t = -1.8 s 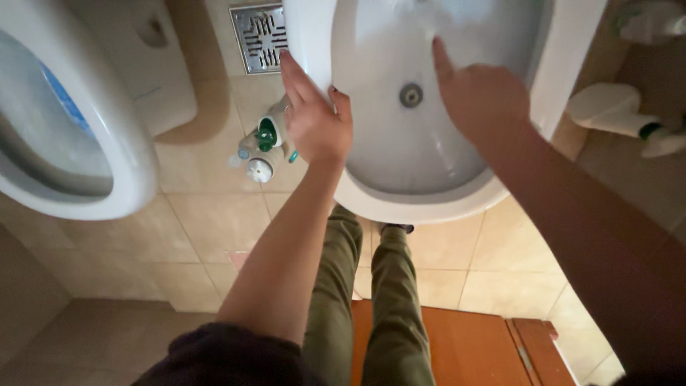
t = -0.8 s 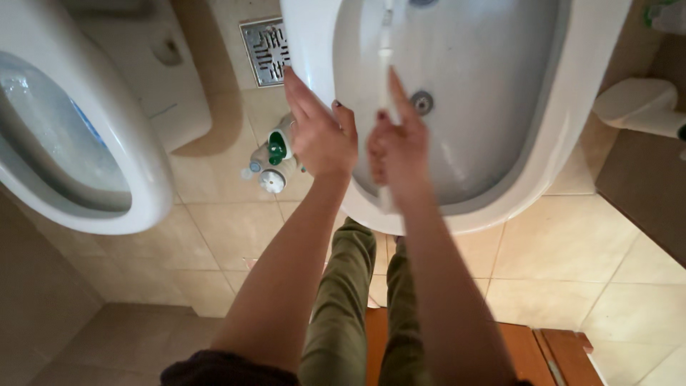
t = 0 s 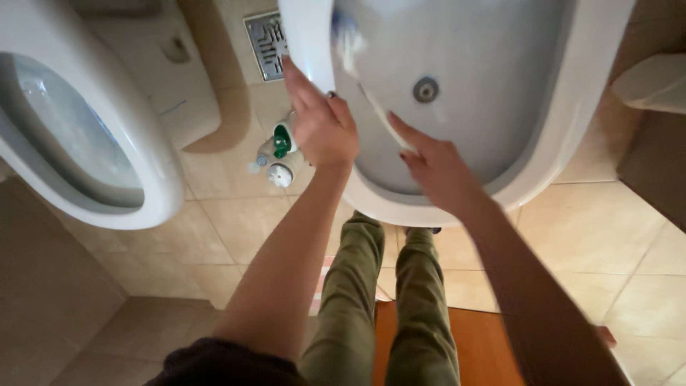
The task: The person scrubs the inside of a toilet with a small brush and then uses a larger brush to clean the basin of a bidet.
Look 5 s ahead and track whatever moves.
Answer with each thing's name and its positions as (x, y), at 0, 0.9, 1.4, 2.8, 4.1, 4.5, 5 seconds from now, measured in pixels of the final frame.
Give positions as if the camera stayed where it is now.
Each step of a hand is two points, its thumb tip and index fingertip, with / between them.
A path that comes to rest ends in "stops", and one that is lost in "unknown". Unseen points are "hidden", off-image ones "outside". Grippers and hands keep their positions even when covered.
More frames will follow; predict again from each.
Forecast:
white toilet brush with blue-tipped bristles: (377, 107) (432, 183) (439, 131) (392, 120) (418, 109) (422, 104) (448, 103)
left hand: (332, 97)/(285, 63) (326, 88)/(282, 54) (320, 91)/(266, 57) (308, 90)/(256, 55) (310, 104)/(274, 66) stops
right hand: (402, 159)/(387, 111) (481, 244)/(452, 193) (464, 199)/(456, 145) (408, 177)/(407, 136) (440, 174)/(436, 117) (442, 171)/(440, 112) (471, 170)/(466, 113)

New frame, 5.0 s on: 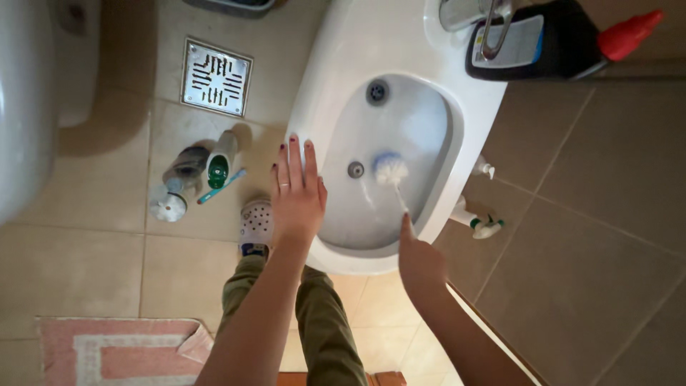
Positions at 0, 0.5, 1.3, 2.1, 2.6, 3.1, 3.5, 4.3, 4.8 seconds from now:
white toilet brush with blue-tipped bristles: (401, 200) (419, 187) (426, 175) (379, 233) (376, 219) (357, 215) (351, 227) (388, 162) (371, 180)
left hand: (317, 176)/(307, 141) (317, 177)/(306, 143) (318, 179)/(308, 145) (319, 172)/(309, 138) (321, 172)/(310, 135) (316, 176)/(310, 142) (318, 182)/(313, 146) (315, 186)/(315, 155) (314, 178)/(303, 144)
right hand: (412, 248)/(411, 210) (425, 241)/(425, 201) (428, 230)/(433, 191) (412, 269)/(391, 237) (405, 264)/(388, 224) (363, 262)/(363, 221) (372, 276)/(362, 231) (393, 176)/(385, 154) (358, 188)/(354, 172)

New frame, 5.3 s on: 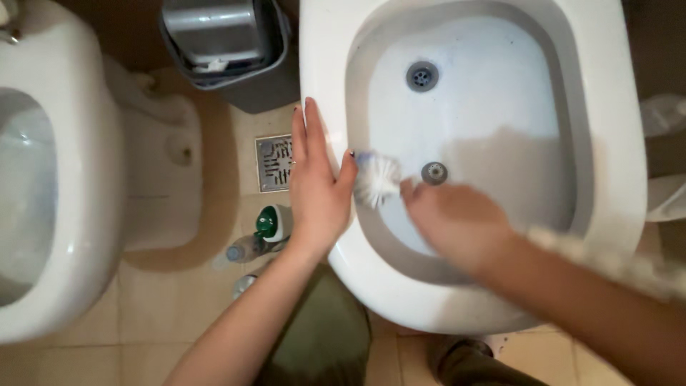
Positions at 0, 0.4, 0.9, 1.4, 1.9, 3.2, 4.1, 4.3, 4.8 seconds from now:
white toilet brush with blue-tipped bristles: (450, 209) (459, 171) (456, 185) (459, 166) (435, 183) (435, 145) (496, 113) (518, 157) (498, 136)
left hand: (348, 155)/(303, 98) (349, 157)/(303, 104) (348, 161)/(313, 106) (358, 163)/(333, 102) (361, 162)/(334, 99) (356, 165)/(333, 101) (355, 166)/(321, 96) (353, 162)/(315, 93) (345, 169)/(306, 98)
right hand: (428, 197)/(420, 182) (420, 175)/(423, 178) (419, 174)/(420, 173) (420, 165)/(422, 169) (399, 197)/(397, 192) (407, 169)/(404, 169) (465, 114)/(466, 118) (481, 158)/(480, 163) (461, 131)/(463, 134)

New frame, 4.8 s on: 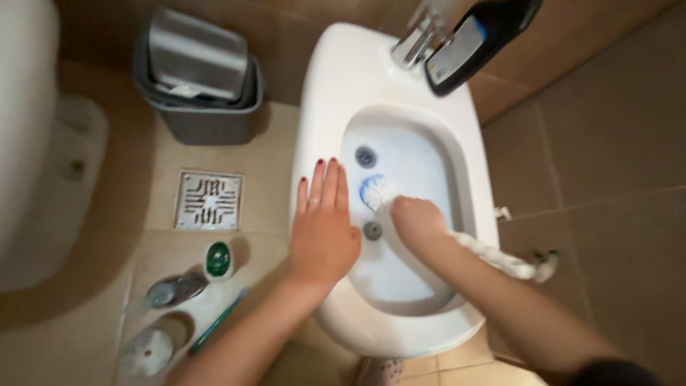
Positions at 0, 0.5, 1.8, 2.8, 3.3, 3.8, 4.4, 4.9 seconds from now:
white toilet brush with blue-tipped bristles: (429, 223) (441, 230) (436, 207) (447, 187) (417, 190) (400, 171) (397, 188) (371, 177)
left hand: (349, 228)/(337, 167) (344, 236)/(325, 175) (342, 240)/(335, 185) (346, 243)/(335, 188) (348, 242)/(340, 188) (349, 240)/(340, 187) (343, 236)/(338, 185) (342, 244)/(339, 189)
right hand: (404, 214)/(405, 216) (420, 228)/(419, 227) (426, 207)/(428, 196) (425, 170)/(427, 172) (399, 168)/(400, 162) (396, 168)/(393, 168) (400, 169)/(395, 164) (367, 169)/(364, 175)

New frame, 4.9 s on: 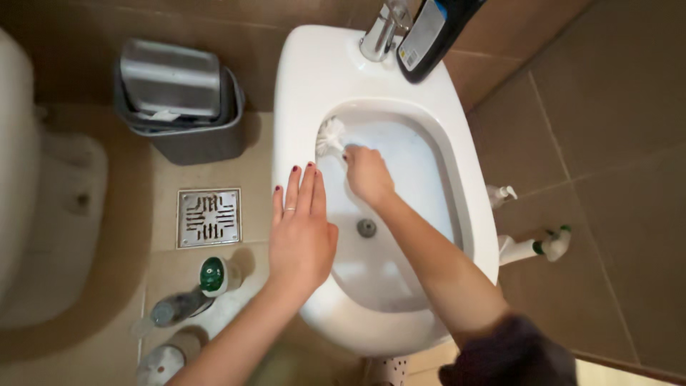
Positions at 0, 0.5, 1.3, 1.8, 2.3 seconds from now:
white toilet brush with blue-tipped bristles: (354, 163) (374, 159) (405, 168) (397, 201) (412, 182)
right hand: (349, 156)/(347, 162) (373, 157)/(370, 163) (379, 168)/(370, 166) (363, 203)/(366, 201) (373, 191)/(371, 194)

